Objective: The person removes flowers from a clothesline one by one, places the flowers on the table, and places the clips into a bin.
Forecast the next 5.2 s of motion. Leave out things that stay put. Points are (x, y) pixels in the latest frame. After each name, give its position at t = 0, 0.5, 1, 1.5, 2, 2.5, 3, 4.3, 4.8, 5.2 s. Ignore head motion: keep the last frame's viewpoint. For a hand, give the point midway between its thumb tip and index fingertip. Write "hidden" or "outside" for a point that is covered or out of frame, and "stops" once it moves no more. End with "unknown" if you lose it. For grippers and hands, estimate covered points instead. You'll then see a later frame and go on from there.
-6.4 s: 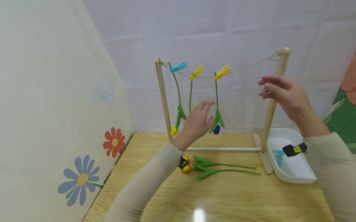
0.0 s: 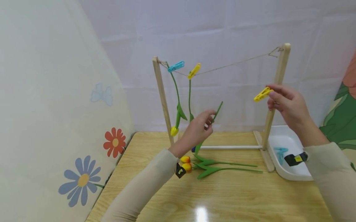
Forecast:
blue tulip: (207, 128) (212, 127) (213, 130) (213, 132) (218, 138) (222, 143) (226, 147) (215, 157) stops
yellow clothespin: (263, 94) (271, 101) (281, 109) (288, 118) (294, 126) (296, 131) (301, 138) (293, 160) stops
left hand: (202, 119) (202, 125) (203, 130) (202, 132) (207, 138) (213, 144) (217, 148) (211, 147) (201, 134) (195, 125)
right hand: (254, 90) (263, 97) (273, 106) (280, 115) (287, 122) (291, 128) (291, 134) (290, 135) (278, 125) (264, 114)

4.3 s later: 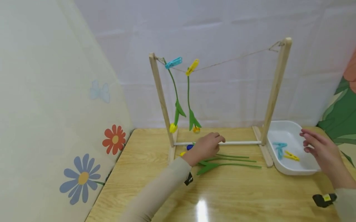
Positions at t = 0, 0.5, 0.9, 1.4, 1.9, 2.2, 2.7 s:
left hand: (210, 144) (200, 131) (193, 122) (184, 109) (178, 101) (177, 98) (176, 92)
right hand: (289, 132) (277, 121) (263, 110) (254, 97) (242, 88) (236, 83) (224, 76)

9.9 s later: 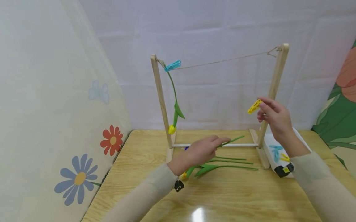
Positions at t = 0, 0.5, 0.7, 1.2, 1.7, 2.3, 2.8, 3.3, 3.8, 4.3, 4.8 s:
white and orange tulip: (207, 153) (218, 154) (220, 155) (222, 158) (223, 161) (223, 168) (218, 171) stops
yellow clothespin: (255, 107) (270, 113) (277, 116) (288, 124) (294, 131) (298, 138) (289, 149) stops
left hand: (210, 144) (218, 150) (219, 152) (222, 154) (225, 157) (225, 160) (221, 158) (203, 139) (188, 125) (174, 115) (167, 105)
right hand: (246, 102) (260, 109) (268, 113) (280, 119) (285, 126) (285, 132) (286, 135) (285, 132) (277, 125) (268, 117) (259, 108)

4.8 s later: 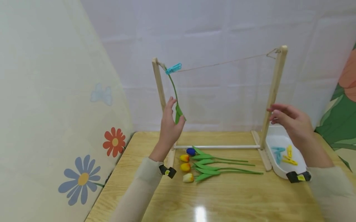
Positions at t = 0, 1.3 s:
left hand: (168, 107) (165, 91)
right hand: (259, 110) (210, 85)

